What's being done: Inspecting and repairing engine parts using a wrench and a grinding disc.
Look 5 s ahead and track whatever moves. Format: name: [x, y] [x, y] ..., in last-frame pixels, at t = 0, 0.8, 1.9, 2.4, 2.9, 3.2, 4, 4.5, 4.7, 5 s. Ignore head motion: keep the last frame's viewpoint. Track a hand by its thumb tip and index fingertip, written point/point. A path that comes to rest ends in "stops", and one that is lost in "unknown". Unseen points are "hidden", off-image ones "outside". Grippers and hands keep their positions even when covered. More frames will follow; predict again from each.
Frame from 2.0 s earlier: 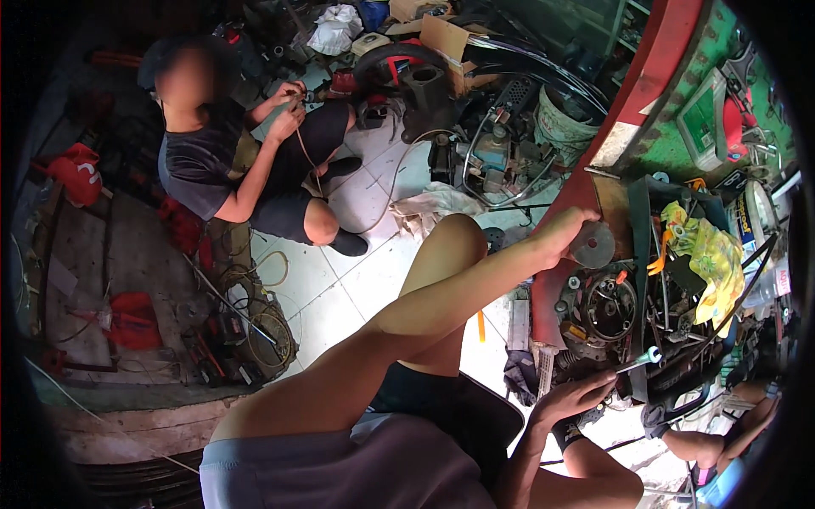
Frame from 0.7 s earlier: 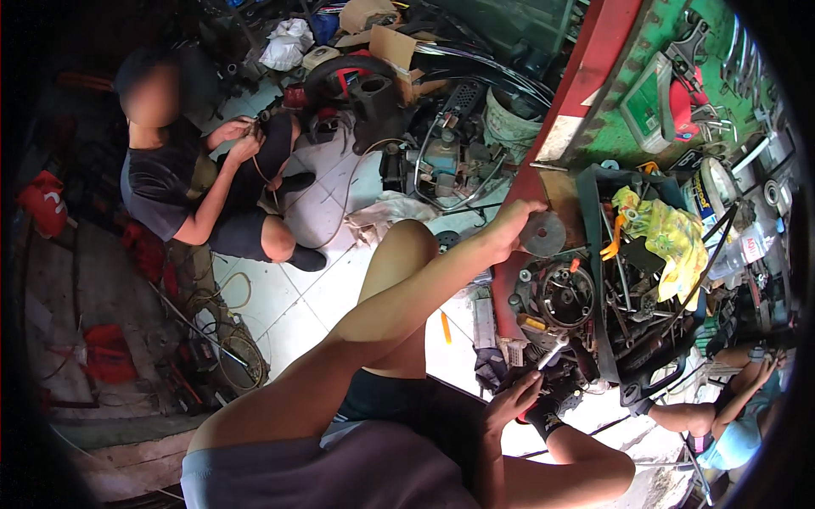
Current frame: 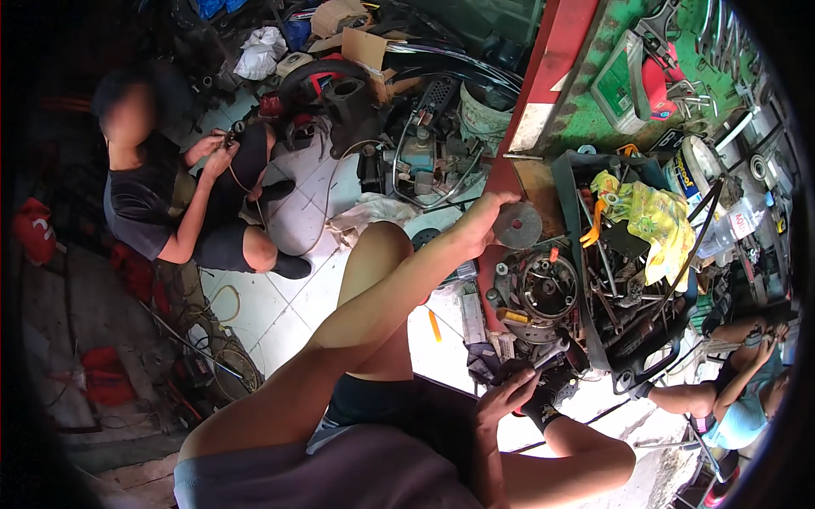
grey grinding disc with orange and blue label: [518, 225] [510, 221] [490, 184] [498, 185] [505, 199] [533, 228] [511, 218] [501, 226] [460, 255] [245, 231]
small silver open-ended wrench: [536, 365] [517, 367] [510, 349] [522, 337] [513, 347] [525, 344] [543, 364] [508, 359] [467, 368] hidden
left hand: [513, 196]/[523, 207] [510, 193]/[525, 204] [493, 160]/[503, 165] [500, 165]/[510, 167] [504, 178]/[516, 182] [524, 198]/[535, 207] [507, 188]/[519, 197] [496, 199]/[507, 208] [455, 231]/[467, 235] [248, 250]/[236, 190]
right hand: [530, 365]/[511, 373] [520, 370]/[501, 376] [506, 358]/[500, 354] [516, 350]/[514, 341] [506, 361]/[495, 358] [516, 357]/[498, 365] [536, 368]/[538, 358] [505, 366]/[499, 360] [472, 362]/[464, 366] [483, 363]/[478, 367]

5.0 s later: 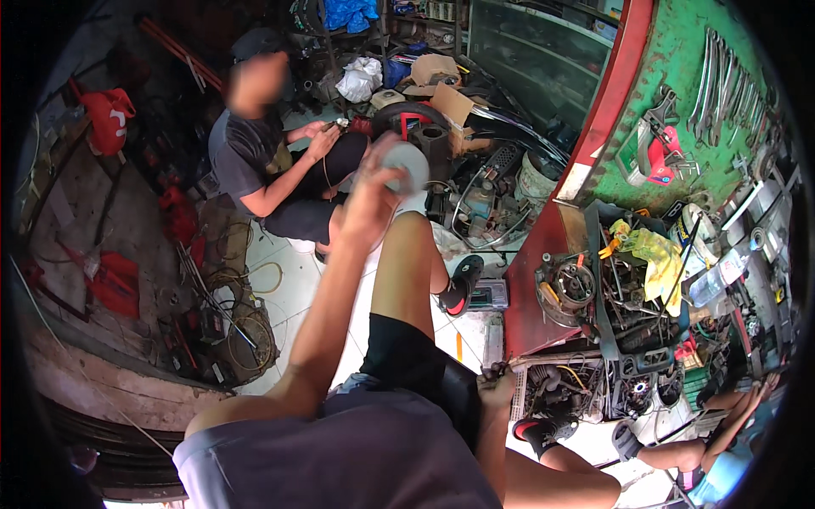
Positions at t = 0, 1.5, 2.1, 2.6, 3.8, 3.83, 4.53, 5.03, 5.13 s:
grey grinding disc with orange and blue label: [405, 169] [530, 286] [519, 261] [506, 253] [518, 268] [517, 265] [552, 284] [552, 288] [543, 275]
small silver open-ended wrench: hidden [545, 343] [551, 311] [534, 312] [547, 306] [545, 301] [603, 332] [594, 333] [578, 324]
left hand: [408, 178]/[405, 145] [518, 282]/[539, 268] [507, 258]/[523, 242] [497, 254]/[513, 244] [504, 265]/[511, 244] [504, 263]/[511, 243] [544, 283]/[545, 281] [543, 281]/[548, 285] [539, 277]/[545, 277]
right hand: [507, 364]/[502, 365] [554, 350]/[544, 362] [558, 320]/[547, 344] [540, 320]/[531, 340] [554, 319]/[539, 330] [554, 319]/[539, 328] [604, 338]/[591, 372] [601, 340]/[584, 374] [588, 334]/[566, 367]

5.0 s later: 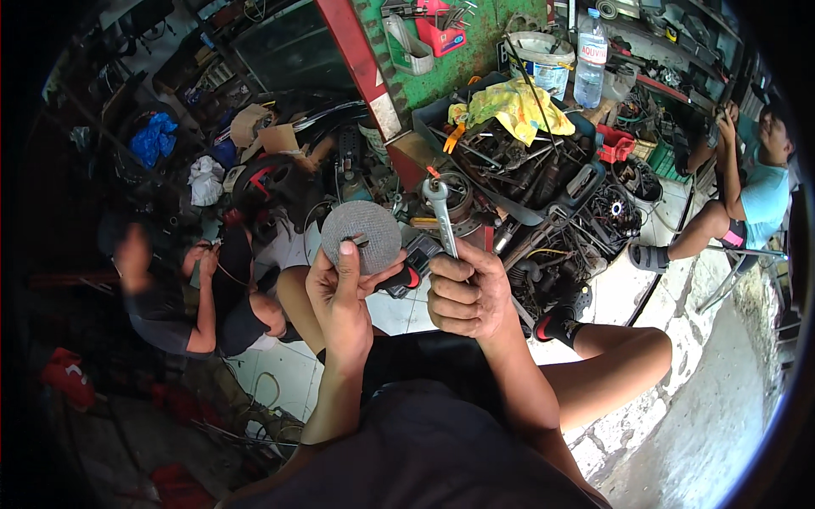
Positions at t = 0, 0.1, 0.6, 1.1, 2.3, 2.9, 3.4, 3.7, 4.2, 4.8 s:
grey grinding disc with orange and blue label: [360, 238] [343, 235] [353, 244] [363, 249] [363, 255] [361, 251] [336, 242] [352, 243] [391, 239] [420, 255]
small silver open-ended wrench: [447, 234] [426, 239] [392, 254] [397, 255] [389, 260] [398, 257] [429, 238] [430, 230] [402, 243] [394, 261]
left hand: [340, 243]/[360, 237] [335, 243]/[352, 234] [338, 254]/[348, 239] [350, 261]/[363, 248] [345, 264]/[357, 250] [345, 259]/[356, 247] [322, 247]/[341, 239] [339, 246]/[357, 237] [380, 243]/[393, 230] [400, 254]/[406, 246]
right hand: [459, 235]/[476, 276] [443, 240]/[455, 283] [402, 259]/[414, 273] [407, 258]/[413, 273] [402, 264]/[410, 278] [410, 259]/[423, 277] [442, 238]/[432, 264] [442, 239]/[423, 239] [422, 259]/[419, 242] [420, 253]/[420, 239]

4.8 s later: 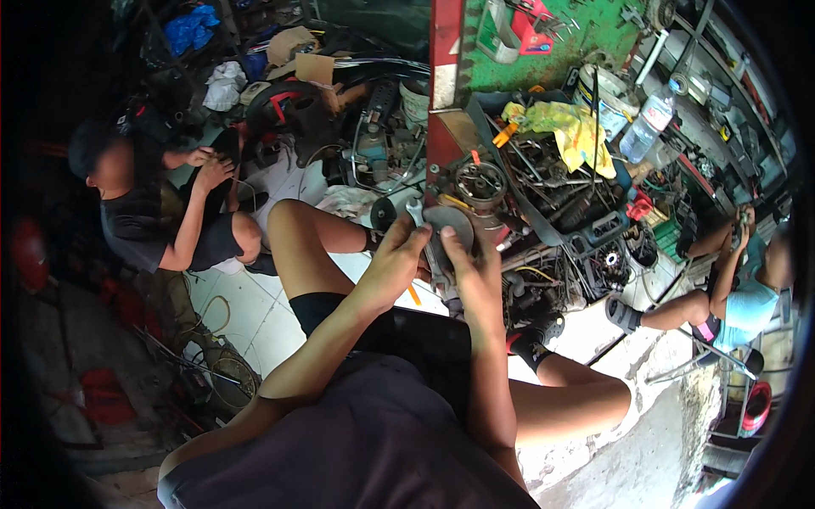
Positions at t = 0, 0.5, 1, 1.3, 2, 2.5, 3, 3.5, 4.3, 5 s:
grey grinding disc with orange and blue label: [448, 233] [491, 248] [483, 283] [490, 283] [475, 296] [519, 286] [507, 292] [511, 305] [504, 311] [506, 308]
small silver open-ended wrench: [418, 229] [433, 258] [441, 298] [437, 285] [446, 273] [457, 280] [460, 280] [454, 292] stops
left hand: [429, 224]/[433, 218] [444, 245]/[449, 270] [450, 284]/[451, 296] [454, 285]/[449, 293] [461, 278]/[457, 287] [464, 273]/[458, 289] [471, 278]/[462, 290] [466, 289]/[456, 303] [463, 292]/[446, 303] [463, 291]/[445, 303]
right hand: [451, 231]/[452, 218] [480, 266]/[486, 224] [457, 296]/[474, 259] [459, 301]/[477, 263] [459, 312]/[470, 271] [523, 282]/[529, 254] [485, 306]/[517, 268] [490, 322]/[512, 286] [481, 328]/[501, 293] [481, 322]/[503, 289]

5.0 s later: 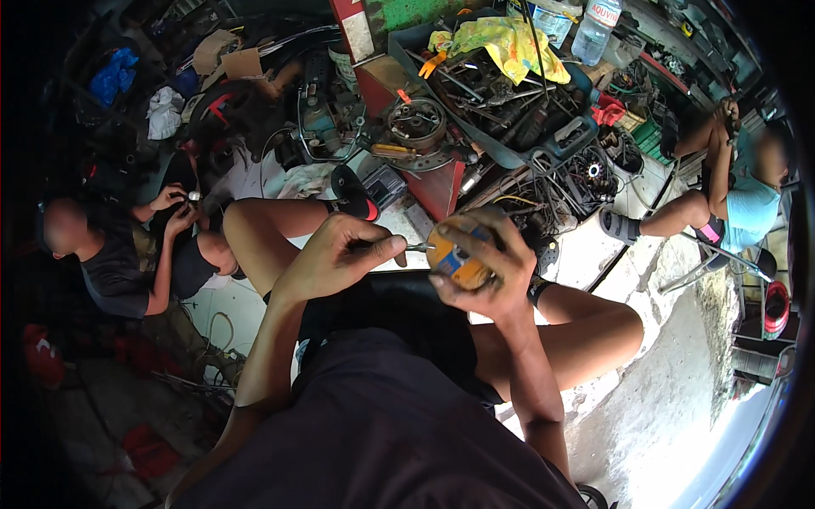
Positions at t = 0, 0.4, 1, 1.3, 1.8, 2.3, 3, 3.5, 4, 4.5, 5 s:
grey grinding disc with orange and blue label: [461, 253] [501, 226] [462, 262] [467, 267] [468, 276] [469, 269] [464, 272] [471, 271] [467, 262] [535, 224] [504, 227]
small silver open-ended wrench: [395, 248] [383, 232] [397, 252] [397, 257] [402, 251] [402, 245] [396, 251] [398, 259] [395, 263] [395, 261] [410, 260]
left hand: [406, 245]/[395, 263] [397, 235]/[394, 242] [404, 260]/[404, 242] [402, 266]/[401, 248] [407, 259]/[405, 242] [409, 250]/[408, 236] [405, 255]/[403, 240] [406, 264]/[403, 248] [403, 268]/[399, 251] [399, 270]/[399, 251] [409, 265]/[411, 248]
right hand: [439, 275]/[450, 232] [498, 227]/[492, 208] [457, 276]/[453, 243] [453, 285]/[458, 245] [456, 293]/[463, 251] [455, 284]/[466, 242] [450, 288]/[461, 245] [450, 293]/[463, 245] [450, 290]/[461, 245] [565, 207]/[515, 217] [543, 202]/[483, 226]

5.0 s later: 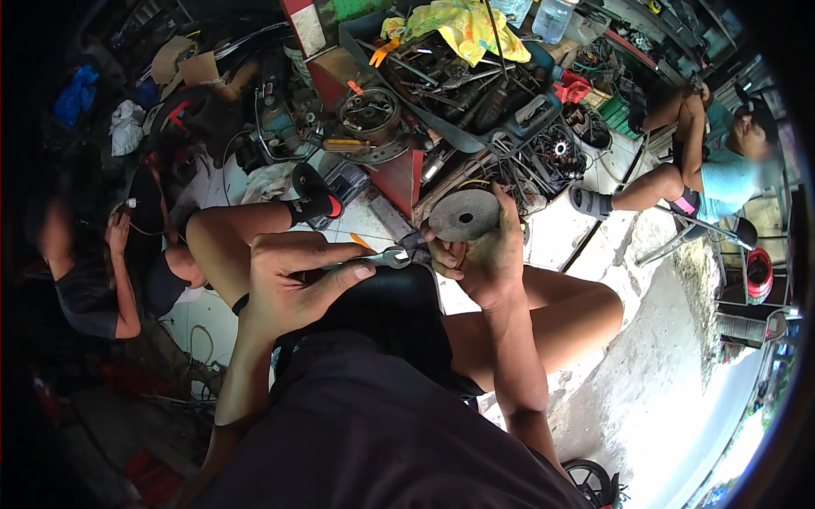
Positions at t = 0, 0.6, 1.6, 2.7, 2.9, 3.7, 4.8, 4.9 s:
grey grinding disc with orange and blue label: [465, 216] [428, 242] [441, 219] [441, 247] [439, 237] [435, 252] [466, 226] [443, 246]
small silver open-ended wrench: [364, 261] [361, 256] [342, 254] [328, 234] [343, 247] [346, 265] [391, 240] [392, 249]
left hand: [364, 267]/[364, 249] [361, 264]/[357, 248] [351, 258]/[348, 242] [332, 232]/[330, 223] [344, 231]/[342, 234] [345, 231]/[350, 258] [384, 227]/[380, 275] [387, 226]/[383, 274]
right hand: [505, 186]/[442, 216] [407, 269]/[432, 222] [430, 239]/[447, 205] [410, 282]/[450, 229] [413, 267]/[452, 218] [405, 281]/[443, 230] [431, 237]/[468, 201] [421, 258]/[455, 219]

